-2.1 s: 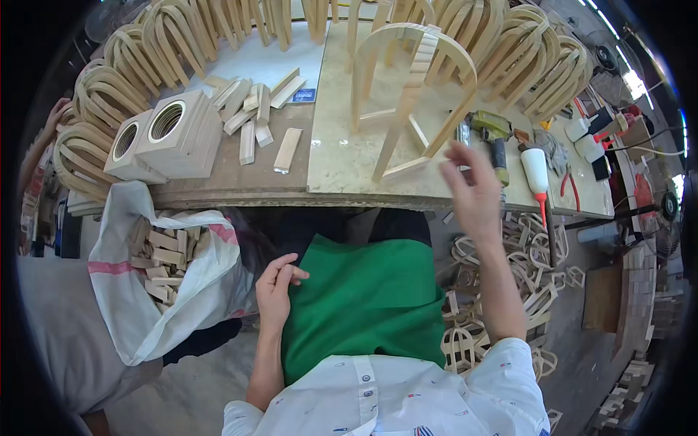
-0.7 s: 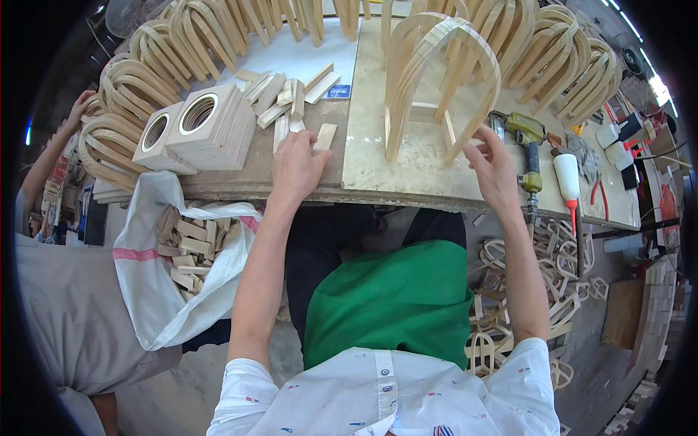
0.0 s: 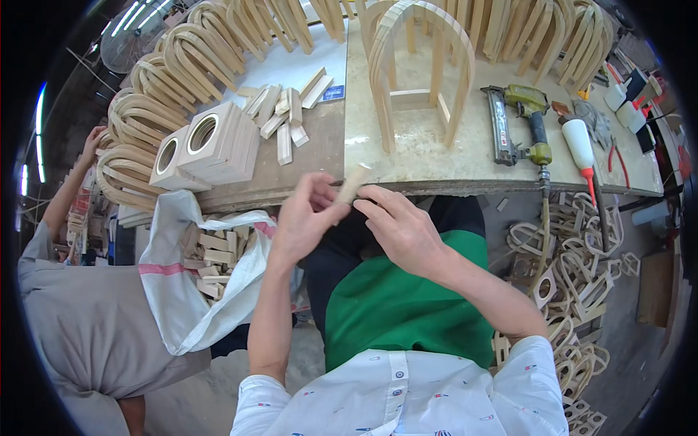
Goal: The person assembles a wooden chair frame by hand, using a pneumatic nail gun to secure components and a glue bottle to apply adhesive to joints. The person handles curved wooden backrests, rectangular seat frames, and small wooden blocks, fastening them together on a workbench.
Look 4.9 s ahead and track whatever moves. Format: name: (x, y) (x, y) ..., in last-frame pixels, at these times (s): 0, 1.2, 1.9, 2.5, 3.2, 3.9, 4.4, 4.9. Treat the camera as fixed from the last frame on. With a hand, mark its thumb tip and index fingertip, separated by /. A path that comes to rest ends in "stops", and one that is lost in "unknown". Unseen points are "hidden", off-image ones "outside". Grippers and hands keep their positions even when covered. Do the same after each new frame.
arched wooden frame: (421, 74) (408, 80) (403, 82) (402, 85) (404, 82) stops
short wooden slat: (352, 185) (443, 164) (435, 155) (424, 151) (421, 153) (419, 148) stops
left hand: (343, 208)/(332, 183) (376, 166)/(380, 138) (382, 163)/(387, 139) (386, 161)/(395, 142) (392, 164)/(401, 147) (397, 165)/(400, 149) (400, 168)/(413, 141) (402, 168)/(414, 144)
right hand: (375, 222)/(365, 202) (451, 163)/(450, 153) (446, 152)/(444, 141) (436, 151)/(435, 142) (437, 152)/(435, 146) (430, 147)/(430, 145) (433, 150)/(427, 144) (427, 149)/(424, 142)

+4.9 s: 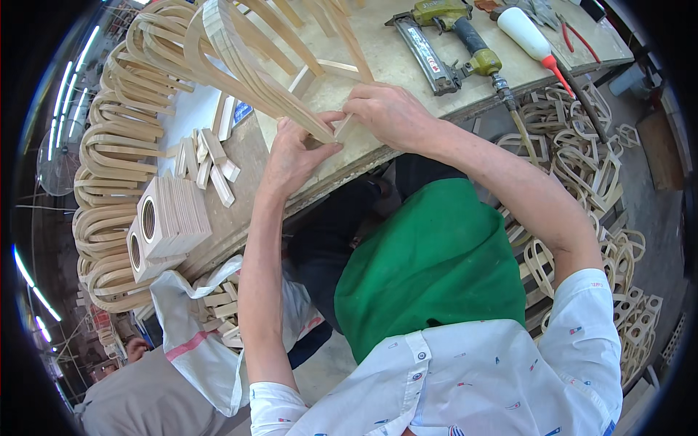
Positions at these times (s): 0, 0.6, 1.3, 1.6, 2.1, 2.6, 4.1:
arched wooden frame: (281, 65) (277, 59) (274, 65) (280, 60) (282, 61) (318, 47) (288, 57)
short wooden slat: (344, 124) (343, 126) (341, 128) (342, 126) (345, 125) (359, 116) (357, 109)
green pneumatic nail gun: (445, 41) (445, 41) (445, 41) (445, 41) (445, 41) (445, 41) (451, 63)
right hand: (357, 117)/(351, 111) (355, 117)/(349, 111) (353, 120)/(349, 113) (352, 119)/(348, 111) (357, 117)/(351, 111) (372, 115)/(357, 99) (456, 49)/(460, 57)

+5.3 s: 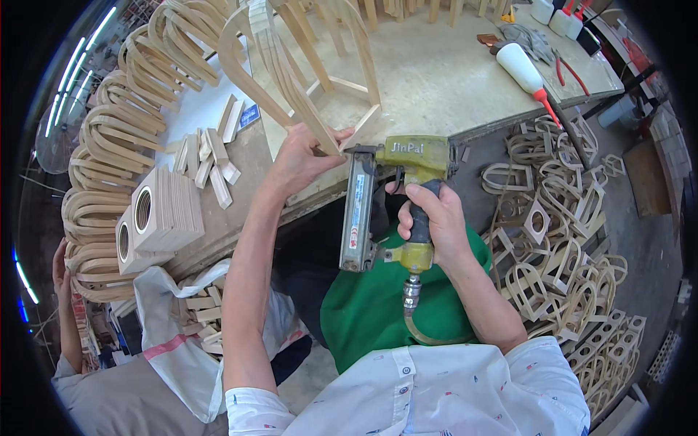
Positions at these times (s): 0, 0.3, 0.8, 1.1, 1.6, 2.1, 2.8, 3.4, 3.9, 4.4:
arched wooden frame: (303, 71) (302, 71) (306, 80) (306, 76) (305, 80) (296, 69) (290, 79) stops
green pneumatic nail gun: (398, 196) (397, 195) (397, 197) (400, 197) (399, 198) (435, 161) (434, 139) (432, 140) (430, 141) (437, 140)
left hand: (344, 158)/(345, 139) (341, 159)/(344, 141) (344, 159)/(349, 137) (341, 159)/(346, 138) (339, 162)/(350, 137) (321, 131)/(326, 97) (364, 131)/(369, 101) stops
right hand: (413, 185)/(402, 178) (413, 185)/(403, 176) (413, 187)/(402, 178) (414, 186)/(402, 178) (410, 188)/(401, 183) (449, 151)/(437, 149) (446, 125)/(433, 125) (443, 127)/(431, 127) (444, 125)/(432, 127) (453, 122)/(444, 124)

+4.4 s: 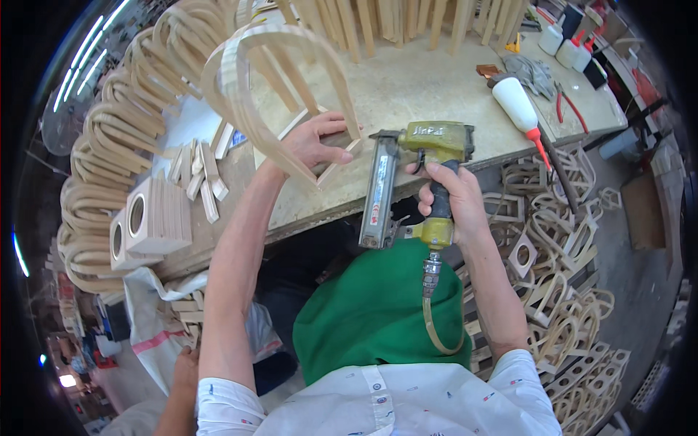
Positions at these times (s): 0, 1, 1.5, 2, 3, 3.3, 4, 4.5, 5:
arched wooden frame: (284, 104) (296, 100) (293, 101) (291, 103) (290, 100) (283, 107) (313, 106) (318, 135) (313, 95)
green pneumatic nail gun: (417, 180) (409, 183) (408, 183) (408, 186) (409, 183) (437, 101) (429, 95) stops
left hand: (348, 161)/(357, 129) (355, 159)/(363, 126) (353, 157)/(362, 127) (352, 157)/(359, 128) (353, 156)/(361, 126) (318, 131)/(319, 107) (329, 181)/(333, 166) (283, 195)/(284, 180) (249, 197)/(254, 187)
right hand: (433, 164)/(425, 164) (419, 198)/(400, 168) (417, 197)/(399, 168) (416, 197)/(398, 170) (420, 193)/(400, 167) (426, 97)/(443, 94) (450, 81)/(454, 84) (366, 111)/(352, 101) (358, 113)/(361, 104)

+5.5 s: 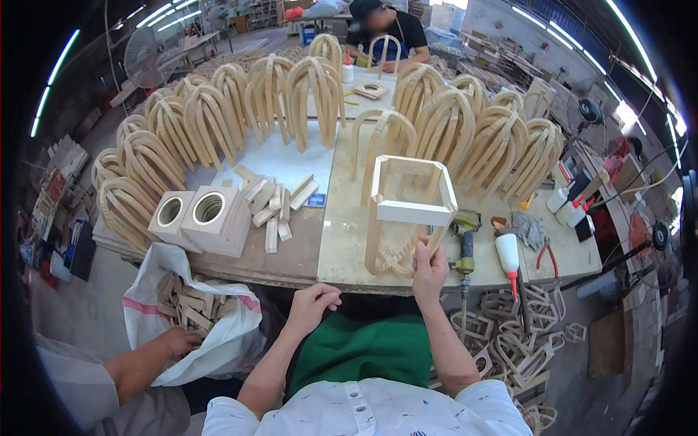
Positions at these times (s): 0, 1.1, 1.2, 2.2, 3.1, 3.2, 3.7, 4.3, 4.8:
arched wooden frame: (409, 209) (379, 212) (373, 212) (385, 231) (402, 224) (402, 226) (381, 227) (384, 232) (387, 237)
white glue bottle with red nozzle: (507, 254) (507, 254) (507, 254) (504, 244) (534, 223) (551, 199) (400, 106) (397, 117) (396, 129)
left hand: (333, 294)/(337, 295) (348, 242)/(349, 231) (342, 238)/(344, 223) (342, 246)/(350, 235) (356, 239)/(357, 228) (354, 236)/(356, 225) (332, 233)/(337, 222) (336, 234)/(341, 225) (340, 234)/(345, 222)
right hand: (419, 245)/(419, 238) (435, 269)/(445, 247) (484, 247)/(491, 237) (499, 248)/(517, 235) (526, 225)/(531, 213) (551, 197)/(550, 181) (414, 89)/(395, 75) (407, 99)/(393, 86) (406, 110)/(390, 102)

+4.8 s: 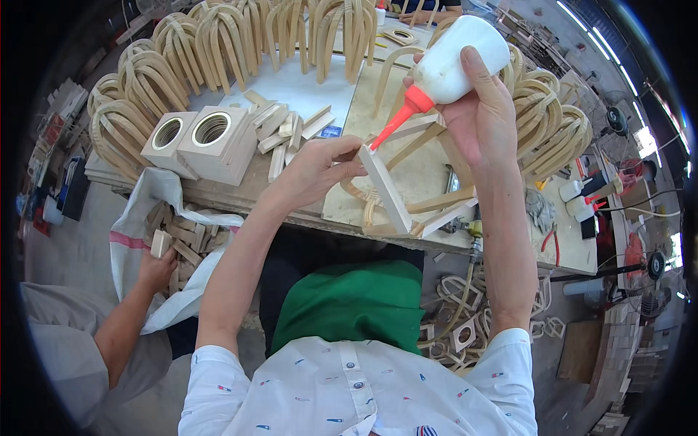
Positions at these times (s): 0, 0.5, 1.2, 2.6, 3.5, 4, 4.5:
arched wooden frame: (414, 180) (416, 182) (418, 181) (411, 178) (402, 170) (401, 166) (397, 165)
white glue bottle with red nozzle: (456, 65) (463, 67) (495, 64) (533, 96) (543, 121) (552, 133) (551, 147)
left hand: (363, 168)/(370, 156) (364, 167)/(372, 156) (360, 171)/(367, 162) (355, 174)/(363, 162) (350, 170)/(357, 160) (349, 168)/(355, 156) (345, 166)/(356, 152)
right hand: (475, 48)/(450, 38) (475, 52)/(452, 44) (502, 53)/(491, 39) (532, 87)/(528, 78) (546, 112)/(538, 105) (554, 127)/(545, 117) (555, 141)/(539, 125)

